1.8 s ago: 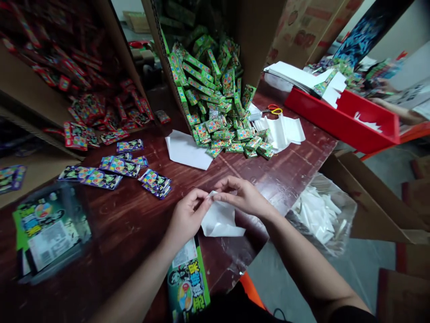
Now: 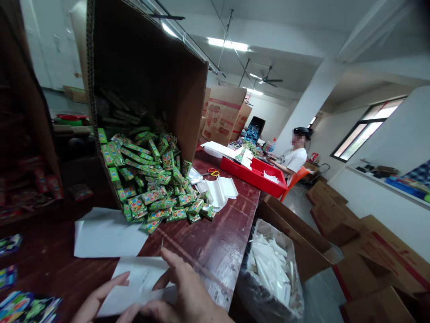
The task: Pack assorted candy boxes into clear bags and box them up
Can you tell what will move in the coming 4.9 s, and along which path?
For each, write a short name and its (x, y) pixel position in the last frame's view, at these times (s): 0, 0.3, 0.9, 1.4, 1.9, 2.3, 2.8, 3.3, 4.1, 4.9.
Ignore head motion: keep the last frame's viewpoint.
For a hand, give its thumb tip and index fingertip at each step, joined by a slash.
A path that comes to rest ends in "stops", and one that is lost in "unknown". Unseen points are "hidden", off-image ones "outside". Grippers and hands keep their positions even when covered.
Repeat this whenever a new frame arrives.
white sticker sheet: (138, 283) (133, 306) outside outside (111, 318) (104, 308) stops
right hand: outside/(164, 252) (154, 316)/(170, 252) (148, 285)/(157, 247) (134, 300)/(140, 259) (175, 253)/(184, 228) (150, 294)/(163, 257) outside/(130, 293) outside/(119, 293) outside outside

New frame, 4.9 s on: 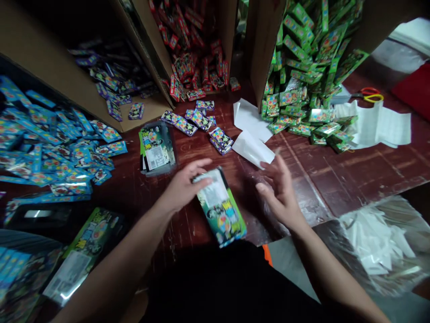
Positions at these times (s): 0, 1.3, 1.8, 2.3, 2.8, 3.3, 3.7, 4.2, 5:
clear candy bag with green card: (220, 206) (236, 209) (237, 219) (237, 213) (238, 217) (239, 221) (236, 218) (232, 226) (235, 233)
small blue candy box: hidden (278, 160) (256, 190) (243, 174) (250, 178) (250, 186) hidden hidden hidden
left hand: (214, 183)/(211, 165) (233, 195)/(230, 177) (237, 207)/(234, 185) (232, 198)/(226, 179) (233, 204)/(228, 182) (236, 210)/(230, 185) (233, 207)/(227, 181) (223, 199)/(225, 197) (235, 199)/(234, 200)
right hand: (256, 192)/(274, 159) (288, 157)/(304, 121) (245, 187)/(224, 156) (256, 183)/(265, 147) (257, 182)/(263, 153) (260, 194)/(256, 156) (247, 199)/(246, 158) (248, 208)/(259, 178) (254, 200)/(269, 168)

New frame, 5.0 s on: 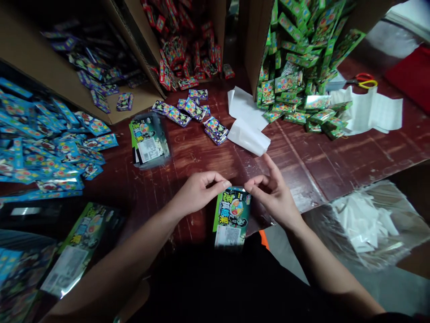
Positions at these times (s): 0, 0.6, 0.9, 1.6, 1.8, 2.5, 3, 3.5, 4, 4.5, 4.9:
clear candy bag with green card: (232, 218) (237, 218) (237, 219) (66, 253) (69, 259) (107, 255) stops
green display box with white-lined lid: (21, 278) (21, 278) (21, 278) (21, 278) (21, 278) (44, 259) (43, 264) (40, 268) (31, 277) (26, 280) (13, 289)
left hand: (231, 186)/(230, 187) (237, 192)/(237, 189) (237, 192)/(237, 189) outside (32, 320)/(29, 313) (0, 321)/outside (0, 320)/outside outside outside (10, 317)/outside (8, 316)/outside
right hand: (250, 186)/(264, 154) (246, 188)/(249, 189) (242, 192)/(244, 188) (103, 202)/(98, 189) (95, 219)/(98, 204) (142, 246)/(106, 245) (146, 226)/(110, 244) (148, 226)/(110, 243) (152, 226)/(118, 239) (149, 227)/(115, 241) (147, 228)/(106, 241)

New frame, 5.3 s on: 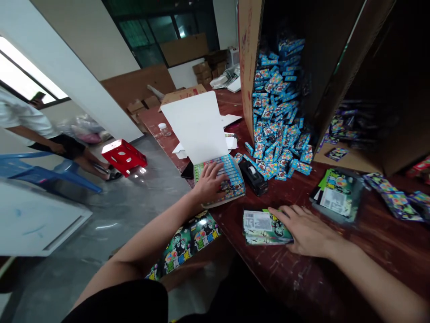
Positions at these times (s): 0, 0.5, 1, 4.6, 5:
clear candy bag with green card: (270, 226) (281, 213) (271, 216) hidden outside
clear candy bag with green card: hidden (280, 220) (272, 223) hidden outside
left hand: (224, 194)/(226, 178) (227, 194)/(230, 183) (245, 226)/(240, 195) unknown
right hand: (291, 241)/(269, 208) (298, 227)/(289, 219) (292, 224)/(280, 210) unknown

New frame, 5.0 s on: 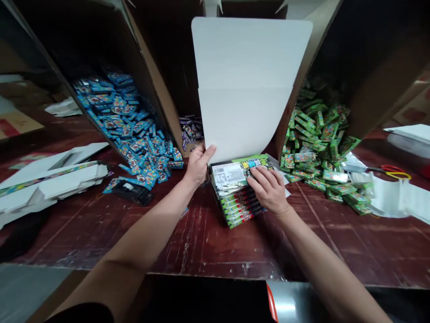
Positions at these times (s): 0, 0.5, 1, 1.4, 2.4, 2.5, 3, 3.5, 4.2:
clear candy bag with green card: (241, 173) (227, 177) (229, 179) (232, 183) (232, 183) hidden hidden hidden hidden
clear candy bag with green card: (241, 186) (226, 183) (228, 180) (230, 184) hidden hidden hidden hidden hidden
green display box with white-lined lid: (243, 193) (236, 204) (236, 211) (236, 211) (234, 205) (238, 215) (231, 198) (232, 196) (217, 198)
left hand: (215, 147)/(216, 144) (213, 148)/(214, 145) (212, 173)/(210, 161) (225, 195)/(226, 180) (219, 152)/(228, 161) (226, 216)/(231, 195) (222, 226)/(230, 205) (222, 232)/(230, 201) (117, 202)/(128, 181)
right hand: (257, 187)/(246, 182) (247, 178)/(239, 173) (240, 180)/(234, 170) (236, 194)/(240, 180) (288, 193)/(281, 176) (283, 213)/(281, 185) (256, 223)/(246, 210) (251, 228)/(243, 212) (136, 186)/(139, 188)

